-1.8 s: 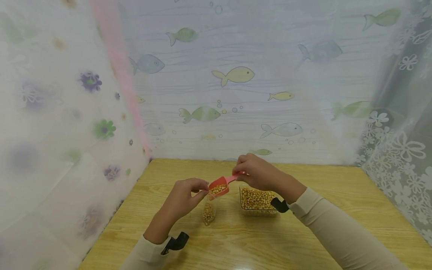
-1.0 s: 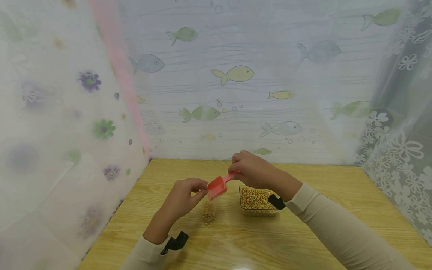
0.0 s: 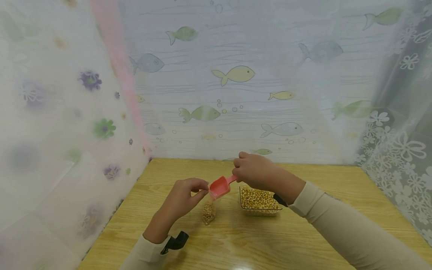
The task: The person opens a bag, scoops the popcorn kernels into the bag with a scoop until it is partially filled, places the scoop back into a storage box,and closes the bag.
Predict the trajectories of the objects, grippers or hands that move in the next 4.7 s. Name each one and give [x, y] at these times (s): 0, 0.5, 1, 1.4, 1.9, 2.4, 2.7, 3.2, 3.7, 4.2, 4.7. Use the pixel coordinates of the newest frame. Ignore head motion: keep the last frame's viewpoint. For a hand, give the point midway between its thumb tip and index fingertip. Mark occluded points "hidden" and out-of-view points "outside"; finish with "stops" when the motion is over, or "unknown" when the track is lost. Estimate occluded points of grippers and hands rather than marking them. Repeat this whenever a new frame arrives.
pink plastic scoop: [221, 186] [234, 185] [251, 186] [263, 187] [275, 191] [280, 194] [279, 196] [277, 197] [276, 198] stops
right hand: [236, 180] [252, 181] [267, 182] [278, 184] [287, 187] [290, 190] [289, 192] [287, 194] [286, 194] [287, 195] [286, 200]

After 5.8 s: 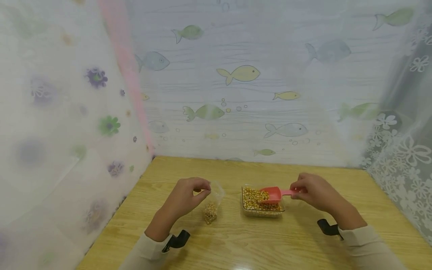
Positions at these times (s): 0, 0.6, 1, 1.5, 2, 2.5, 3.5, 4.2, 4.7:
pink plastic scoop: [273, 195] [267, 191] [261, 187] [243, 183] [231, 184] [226, 185] [223, 188] [228, 186] [245, 186]
right hand: [288, 195] [283, 193] [278, 189] [260, 184] [248, 183] [240, 181] [236, 183] [244, 181] [263, 182]

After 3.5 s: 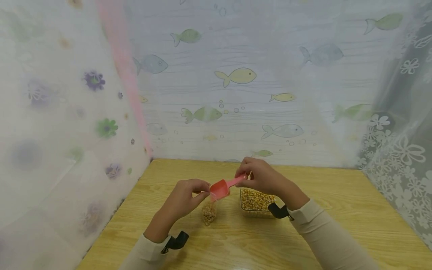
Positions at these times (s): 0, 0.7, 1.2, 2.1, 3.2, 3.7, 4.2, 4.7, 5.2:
pink plastic scoop: [221, 189] [227, 187] [243, 187] [269, 193] [262, 197] [261, 197] [260, 197] stops
right hand: [234, 184] [242, 182] [261, 182] [286, 189] [276, 193] [275, 194] [272, 196] [273, 194] [276, 191]

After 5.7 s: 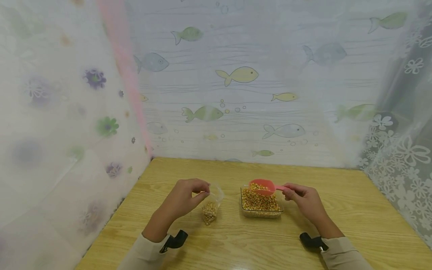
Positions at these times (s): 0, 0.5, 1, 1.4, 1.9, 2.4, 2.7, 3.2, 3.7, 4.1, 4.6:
pink plastic scoop: [265, 187] [264, 185] [258, 186] [250, 185] [238, 186] [231, 187] [227, 188] [225, 188] [225, 189] [224, 189] [221, 180]
right hand: [281, 188] [280, 187] [275, 186] [269, 183] [256, 183] [248, 182] [243, 182] [239, 181] [238, 182] [236, 182] [232, 172]

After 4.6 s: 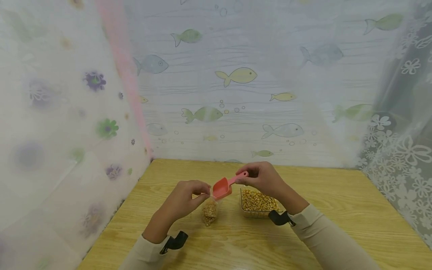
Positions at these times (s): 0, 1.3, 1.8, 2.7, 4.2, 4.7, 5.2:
pink plastic scoop: [223, 187] [251, 198] [268, 201] [284, 204] [277, 208] [274, 208] [272, 207]
small clear plastic bag: [210, 209] [217, 221] stops
left hand: [208, 197] [213, 209] stops
right hand: [235, 179] [267, 187] [283, 191] [292, 196] [291, 208] [289, 208] [285, 208]

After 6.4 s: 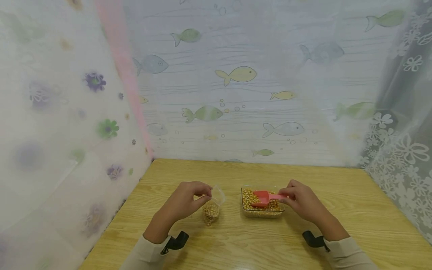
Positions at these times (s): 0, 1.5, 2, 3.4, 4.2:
pink plastic scoop: [263, 199] [263, 191] [254, 190] [227, 192] [223, 193]
right hand: [276, 199] [279, 193] [271, 191] [244, 189] [238, 188]

